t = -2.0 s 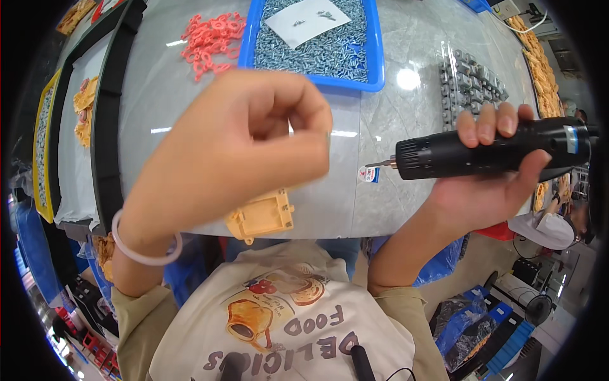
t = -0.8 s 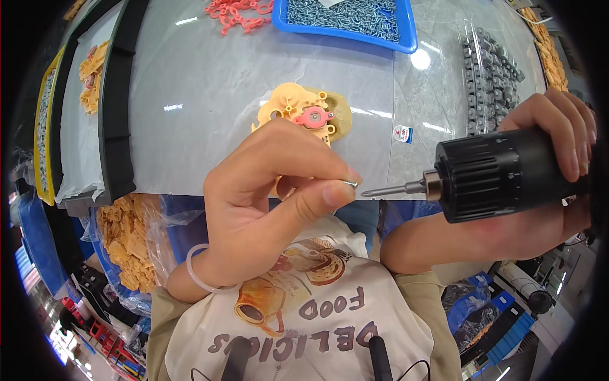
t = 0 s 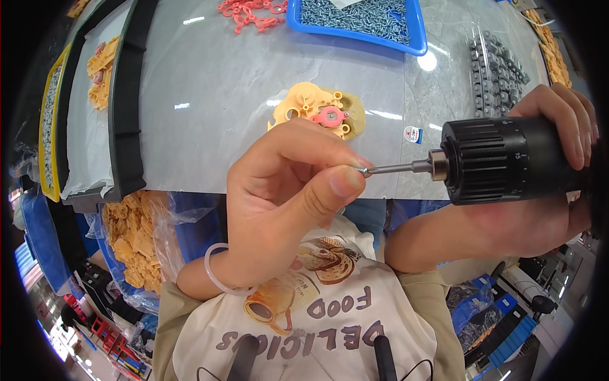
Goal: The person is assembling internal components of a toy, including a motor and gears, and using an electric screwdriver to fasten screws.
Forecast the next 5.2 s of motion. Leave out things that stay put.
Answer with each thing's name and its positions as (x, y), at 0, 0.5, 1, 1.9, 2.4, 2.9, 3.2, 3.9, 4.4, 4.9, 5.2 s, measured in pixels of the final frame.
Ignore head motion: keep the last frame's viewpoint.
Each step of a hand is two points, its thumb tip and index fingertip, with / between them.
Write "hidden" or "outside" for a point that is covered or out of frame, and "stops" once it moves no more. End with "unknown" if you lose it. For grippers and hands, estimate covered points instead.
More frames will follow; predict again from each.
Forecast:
small silver screw: (363, 171) (376, 176) (370, 178) (368, 177) (369, 174) hidden hidden hidden hidden hidden (330, 123)
left hand: (354, 180)/(345, 164) (366, 194)/(357, 179) (354, 185)/(360, 167) (345, 180)/(355, 165) (354, 181)/(359, 165) (341, 195)/(314, 114) (340, 205)/(317, 86) (337, 185)/(327, 86) (344, 187)/(331, 84) stops

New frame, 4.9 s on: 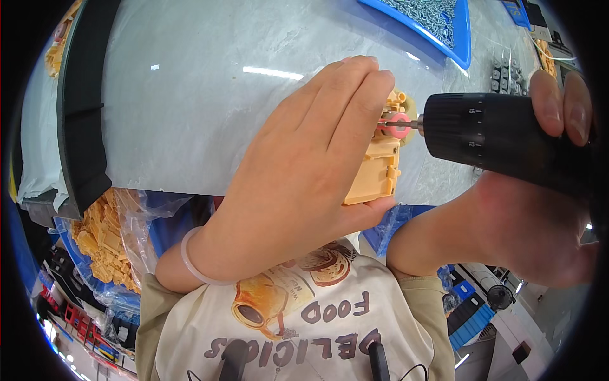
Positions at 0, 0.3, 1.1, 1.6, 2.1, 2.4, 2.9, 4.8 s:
black electric screwdriver: hidden (513, 138) (514, 131) (514, 131) (524, 142) (530, 149) (543, 181) hidden
small silver screw: hidden (382, 124) (384, 122) (383, 120) (395, 123) (405, 127) (412, 168) (400, 178)
left hand: (371, 194)/(397, 80) (372, 192)/(400, 79) (371, 188)/(398, 79) (372, 190)/(397, 77) (374, 188)/(396, 83) (375, 200)/(396, 78) (365, 168)/(389, 149) (375, 182)/(375, 173)

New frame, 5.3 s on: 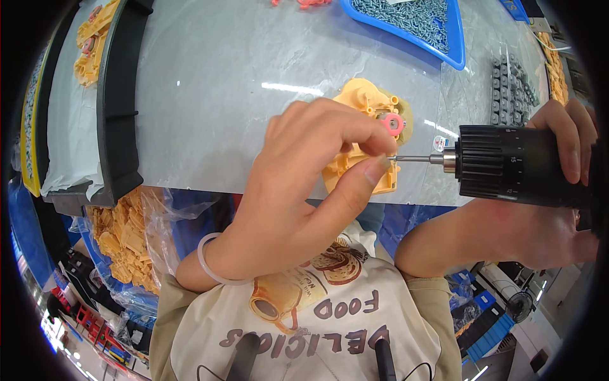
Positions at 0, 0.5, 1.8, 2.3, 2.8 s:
black electric screwdriver: hidden hidden (502, 118) (502, 125) (500, 133)
small silver screw: (391, 158) hidden (384, 125) stops
left hand: (364, 169)/(376, 142) (372, 197)/(381, 82) (375, 190)/(386, 84) stops

